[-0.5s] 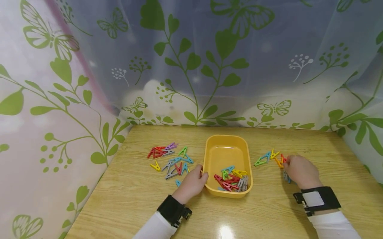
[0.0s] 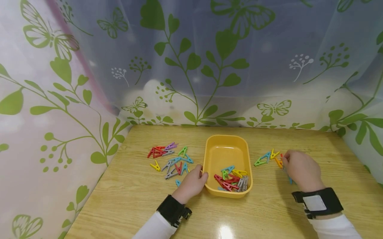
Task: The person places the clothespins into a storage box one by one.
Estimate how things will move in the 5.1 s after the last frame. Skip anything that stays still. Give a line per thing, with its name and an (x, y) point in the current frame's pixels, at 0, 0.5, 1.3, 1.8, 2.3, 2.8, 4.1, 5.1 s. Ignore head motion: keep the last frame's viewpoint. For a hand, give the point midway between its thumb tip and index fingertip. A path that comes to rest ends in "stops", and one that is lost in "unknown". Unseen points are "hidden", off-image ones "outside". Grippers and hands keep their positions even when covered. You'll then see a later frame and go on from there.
grey clothespin: (272, 170) (256, 165) hidden hidden (235, 187) stops
blue clothespin: (296, 173) (296, 173) (296, 173) (296, 173) (296, 173) hidden (291, 161) (229, 182)
right hand: (279, 159) (252, 160) (232, 182) (232, 185) (243, 170) (279, 161) (291, 163) (233, 180)

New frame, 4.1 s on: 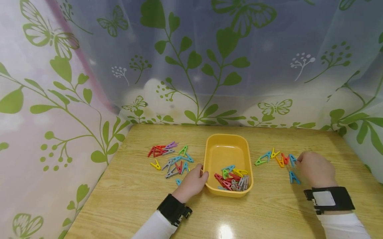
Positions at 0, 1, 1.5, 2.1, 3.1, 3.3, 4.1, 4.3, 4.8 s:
blue clothespin: (292, 160) (230, 181) (226, 185) (225, 188) stops
green clothespin: (260, 161) (260, 161) (260, 161) (260, 161) (260, 161) (260, 161) (262, 166) (262, 166) (244, 163)
right hand: (292, 162) (234, 179) (231, 182) (236, 175) (262, 160) (262, 160) (264, 167) (265, 165) (248, 164)

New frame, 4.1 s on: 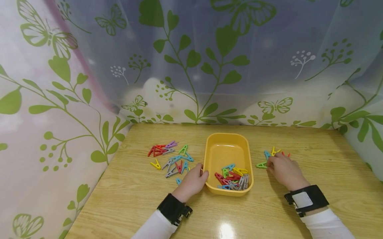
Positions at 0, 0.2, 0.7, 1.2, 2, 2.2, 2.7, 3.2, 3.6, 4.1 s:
green clothespin: (262, 165) (262, 165) (244, 162) (230, 180) (230, 183) stops
right hand: (264, 166) (265, 164) (249, 164) (235, 180) (235, 181) (240, 172) (266, 159) (267, 162) (266, 163) (269, 161)

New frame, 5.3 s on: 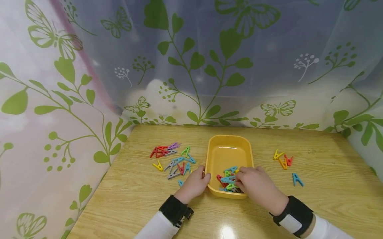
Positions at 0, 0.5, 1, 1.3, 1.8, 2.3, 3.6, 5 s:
blue clothespin: (296, 179) (296, 179) (296, 179) (296, 179) (296, 179) (296, 179) (285, 163) (226, 181)
right hand: (235, 181) (234, 181) (235, 181) (237, 183) (258, 166) (291, 171) (287, 168) (231, 179)

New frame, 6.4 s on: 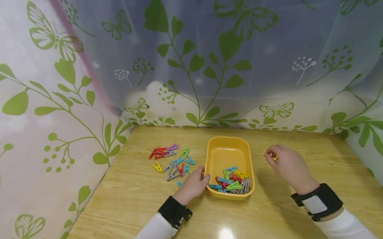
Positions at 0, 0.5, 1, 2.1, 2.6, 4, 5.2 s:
yellow clothespin: (275, 159) (275, 159) (277, 156) (275, 156) (269, 145) (234, 176) (235, 177)
right hand: (263, 155) (278, 156) (276, 155) (276, 155) (270, 146) (237, 176) (260, 153)

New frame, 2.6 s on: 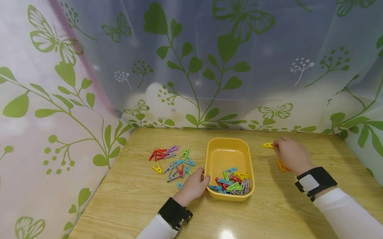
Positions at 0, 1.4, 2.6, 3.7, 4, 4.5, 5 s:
yellow clothespin: (269, 145) (233, 177) stops
orange clothespin: (281, 166) (281, 166) hidden (278, 162) (278, 162) (270, 154) (245, 164)
right hand: (270, 147) (237, 177) (259, 153) (276, 162) (275, 163) (267, 154) (244, 163)

